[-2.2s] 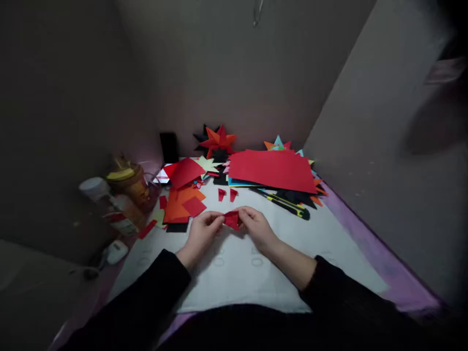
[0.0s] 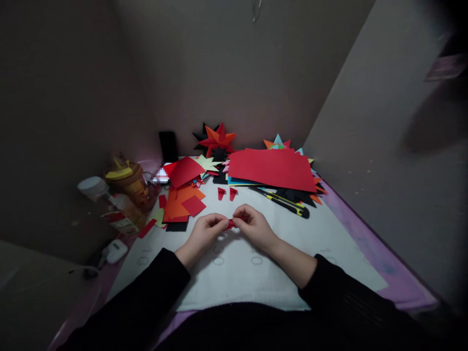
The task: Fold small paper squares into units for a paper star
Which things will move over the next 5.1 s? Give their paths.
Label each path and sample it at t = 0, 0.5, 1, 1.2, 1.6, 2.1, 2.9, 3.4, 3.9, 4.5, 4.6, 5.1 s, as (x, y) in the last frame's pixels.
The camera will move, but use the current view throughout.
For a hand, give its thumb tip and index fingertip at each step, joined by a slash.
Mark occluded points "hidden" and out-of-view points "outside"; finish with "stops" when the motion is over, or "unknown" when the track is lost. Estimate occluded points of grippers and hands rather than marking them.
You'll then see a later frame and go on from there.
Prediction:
left hand: (230, 221)/(230, 225) (225, 217)/(226, 221) (229, 223)/(230, 218) (228, 221)/(229, 218) (229, 222)/(228, 220) (227, 224)/(228, 217) (224, 223)/(228, 222) (229, 220)/(227, 207) (233, 225)/(232, 207) (226, 216)/(222, 214) (224, 215)/(222, 214) (228, 222)/(231, 221)

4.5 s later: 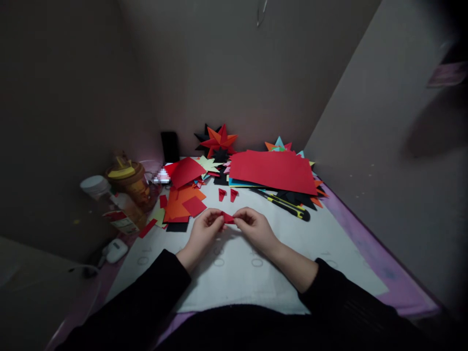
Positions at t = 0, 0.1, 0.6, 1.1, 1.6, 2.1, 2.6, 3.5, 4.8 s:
folded red paper unit: (227, 218) (228, 219) (232, 225) (232, 228) (231, 221) (232, 221) (232, 222) (232, 226) (234, 229)
left hand: (227, 217)/(223, 216) (225, 216)/(223, 216) (228, 223)/(231, 223) (230, 224)/(230, 228) (228, 222)/(229, 223) (228, 224)/(230, 221) (230, 223)/(232, 223) (234, 224)/(230, 220) (230, 222)/(228, 215)

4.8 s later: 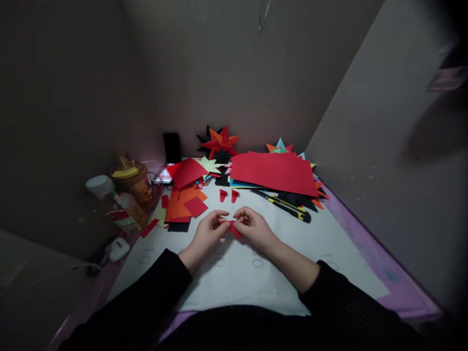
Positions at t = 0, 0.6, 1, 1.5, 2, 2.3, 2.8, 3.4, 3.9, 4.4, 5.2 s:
folded red paper unit: (235, 229) (232, 227) (236, 216) (242, 197) stops
small red paper square: (196, 207) (196, 207) (196, 207) (196, 207) (198, 206) (218, 207) (224, 213) (222, 209) (221, 210) (227, 217) (227, 210)
left hand: (231, 223)/(230, 216) (228, 217)/(225, 220) (222, 218)/(223, 224) (229, 240)/(229, 242) (197, 211)/(189, 198) (213, 208)/(211, 205) (222, 213)/(218, 212) (219, 211)/(216, 206) (218, 208)/(214, 205) (218, 217)/(223, 216) (227, 213)/(221, 217)
right hand: (234, 224)/(234, 219) (233, 223)/(237, 227) (240, 215)/(242, 219) (245, 194)/(246, 194) (233, 219)/(231, 222) (235, 218)/(226, 205) (234, 218)/(225, 204) (236, 211)/(229, 209) (233, 211)/(229, 211) (235, 217)/(238, 220) (235, 209)/(238, 212)

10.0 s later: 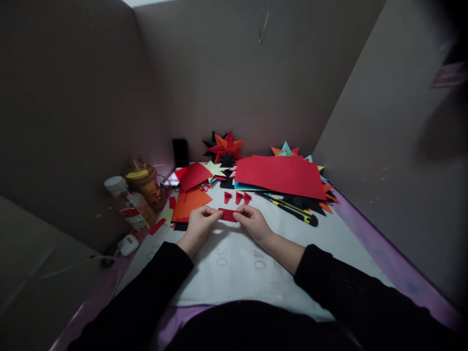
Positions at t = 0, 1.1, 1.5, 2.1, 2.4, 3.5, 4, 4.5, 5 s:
small red paper square: (228, 215) (234, 207) (230, 209) (225, 215) (232, 212) (227, 213) stops
left hand: (223, 212)/(218, 217) (227, 214)/(225, 209) (231, 219)/(225, 208) (231, 224)/(226, 207) (232, 225)/(230, 207) (229, 222)/(222, 204) (230, 221)/(223, 212) (221, 220)/(220, 213) (222, 221)/(221, 214)
right hand: (233, 214)/(238, 218) (228, 215)/(228, 214) (233, 212)/(238, 219) (239, 204)/(241, 209) (233, 213)/(234, 215) (233, 211)/(235, 215) (235, 208)/(237, 211) (235, 213)/(234, 212) (235, 214)/(233, 210)

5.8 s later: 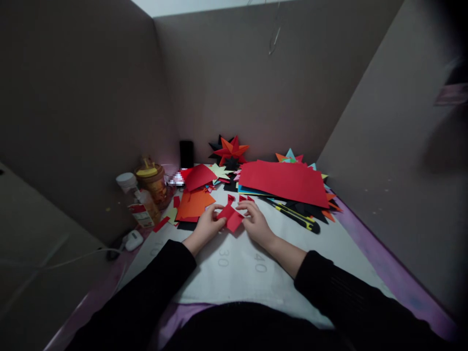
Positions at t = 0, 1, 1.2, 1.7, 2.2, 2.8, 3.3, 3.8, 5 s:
small red paper square: (231, 218) (240, 228) stops
left hand: (228, 219)/(225, 210) (232, 242)/(243, 242) (234, 241)/(244, 243) (236, 242)/(244, 243) (238, 239)/(248, 235) unknown
right hand: (247, 220)/(236, 210) (249, 232)/(248, 235) (250, 229)/(249, 233) (247, 224)/(248, 229) (247, 223)/(248, 228) (246, 223)/(247, 228) (255, 221)/(253, 219) (251, 234)/(240, 235) (254, 239)/(241, 240)

